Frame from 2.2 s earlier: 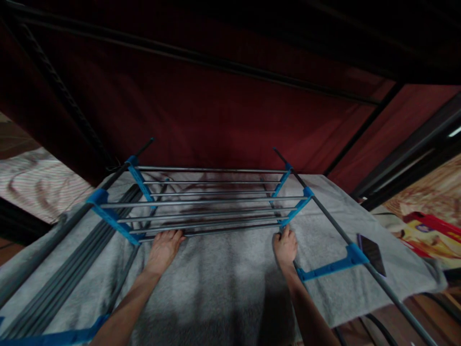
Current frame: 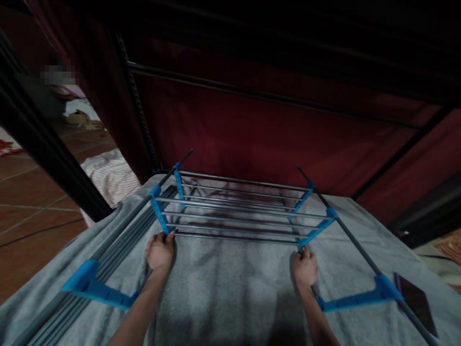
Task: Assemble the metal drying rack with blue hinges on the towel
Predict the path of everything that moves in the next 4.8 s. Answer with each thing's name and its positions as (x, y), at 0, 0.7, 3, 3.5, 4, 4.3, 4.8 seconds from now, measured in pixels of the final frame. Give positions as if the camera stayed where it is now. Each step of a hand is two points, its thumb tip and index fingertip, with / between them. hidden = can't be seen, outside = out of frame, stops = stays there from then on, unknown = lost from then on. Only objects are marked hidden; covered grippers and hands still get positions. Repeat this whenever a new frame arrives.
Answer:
left hand: (172, 232)/(167, 238) (172, 231)/(167, 235) (174, 227)/(171, 219) (172, 222)/(174, 221) (179, 240)/(173, 229) (184, 256)/(182, 243) (175, 258)/(171, 247)
right hand: (301, 255)/(306, 247) (299, 247)/(299, 241) (303, 244)/(304, 245) unknown

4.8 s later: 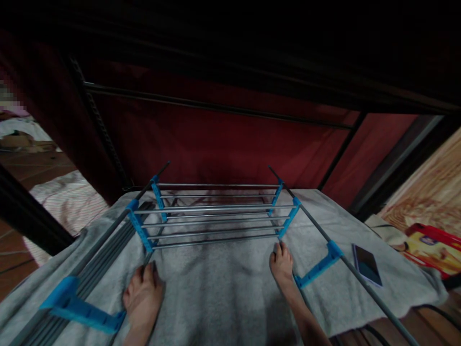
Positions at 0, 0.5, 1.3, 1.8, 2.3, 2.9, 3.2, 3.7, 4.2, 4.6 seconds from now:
left hand: (155, 276)/(151, 266) (147, 271)/(144, 272) (148, 272)/(144, 266) (147, 271)/(146, 269) (145, 271)/(149, 269) (145, 272)/(146, 268) (144, 275)/(145, 262) (164, 290)/(163, 276) (169, 297)/(163, 281) (163, 282)/(160, 270)
right hand: (276, 255)/(277, 244) (284, 255)/(283, 245) (285, 253)/(282, 241) (283, 252)/(281, 243) (282, 251)/(281, 243) (282, 248)/(281, 240) (281, 250)/(282, 241) (269, 267)/(267, 255) (269, 268)/(267, 255) (274, 259)/(273, 250)

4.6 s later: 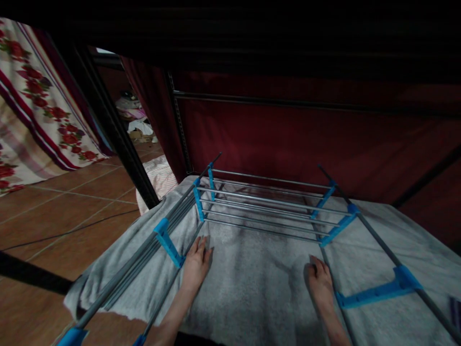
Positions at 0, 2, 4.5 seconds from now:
right hand: (313, 268)/(312, 257) (289, 283)/(284, 269) (302, 273)/(296, 267)

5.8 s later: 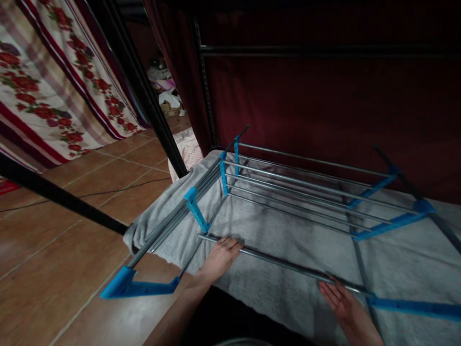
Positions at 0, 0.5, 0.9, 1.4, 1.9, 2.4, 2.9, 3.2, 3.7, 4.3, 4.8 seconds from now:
gray metal rod: (275, 260) (276, 261) (266, 257) stops
left hand: (239, 252)/(241, 252) (239, 252)/(241, 251) (237, 252)/(241, 248) (239, 252)/(241, 245) (241, 252)/(243, 244) (243, 254)/(243, 245) (245, 254)/(245, 246) (245, 253)/(244, 245) (248, 255)/(247, 245) stops

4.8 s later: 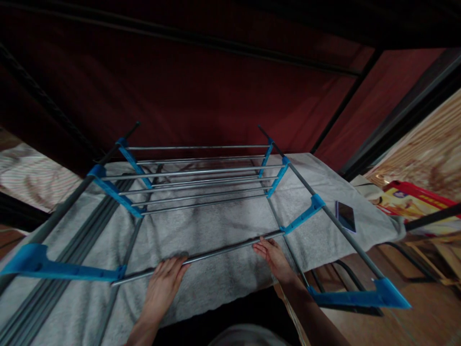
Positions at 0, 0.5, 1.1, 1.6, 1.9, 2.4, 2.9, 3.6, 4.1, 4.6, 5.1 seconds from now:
gray metal rod: (210, 255) (219, 255) (220, 255) (222, 254) (224, 253) (223, 253) stops
left hand: (188, 268)/(188, 259) (191, 268)/(192, 262) (192, 269)/(193, 263) (116, 299)/(116, 293) (118, 293)/(119, 277) (121, 290)/(123, 273) (121, 290)/(125, 276) (122, 295)/(126, 277) (122, 294)/(125, 276) (122, 290)/(125, 275) (124, 287)/(128, 277)
right hand: (262, 239)/(264, 243) (264, 246)/(264, 243) (264, 246)/(263, 245) (264, 247)/(264, 245) (264, 246)/(263, 246) (259, 248)/(257, 250) (181, 278)/(169, 273) (147, 281)/(126, 281) (141, 283)/(127, 283) (135, 282)/(132, 275) (134, 281)/(135, 280)

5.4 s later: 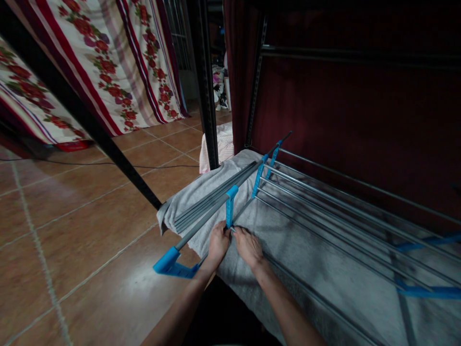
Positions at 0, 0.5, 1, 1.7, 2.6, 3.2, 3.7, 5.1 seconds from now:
metal rack frame with blue hinges: (316, 216) (316, 215) (315, 215) (316, 215) (316, 209) (323, 209) (317, 209) (319, 210)
gray metal rod: (292, 278) (292, 277) (292, 277) (293, 278) (287, 268) (291, 270) (291, 270) (289, 267)
right hand: (236, 234)/(234, 233) (236, 235)/(234, 233) (236, 235)/(233, 233) (235, 234)/(235, 235) (322, 300)/(315, 285) outside outside (336, 311)/(327, 290)

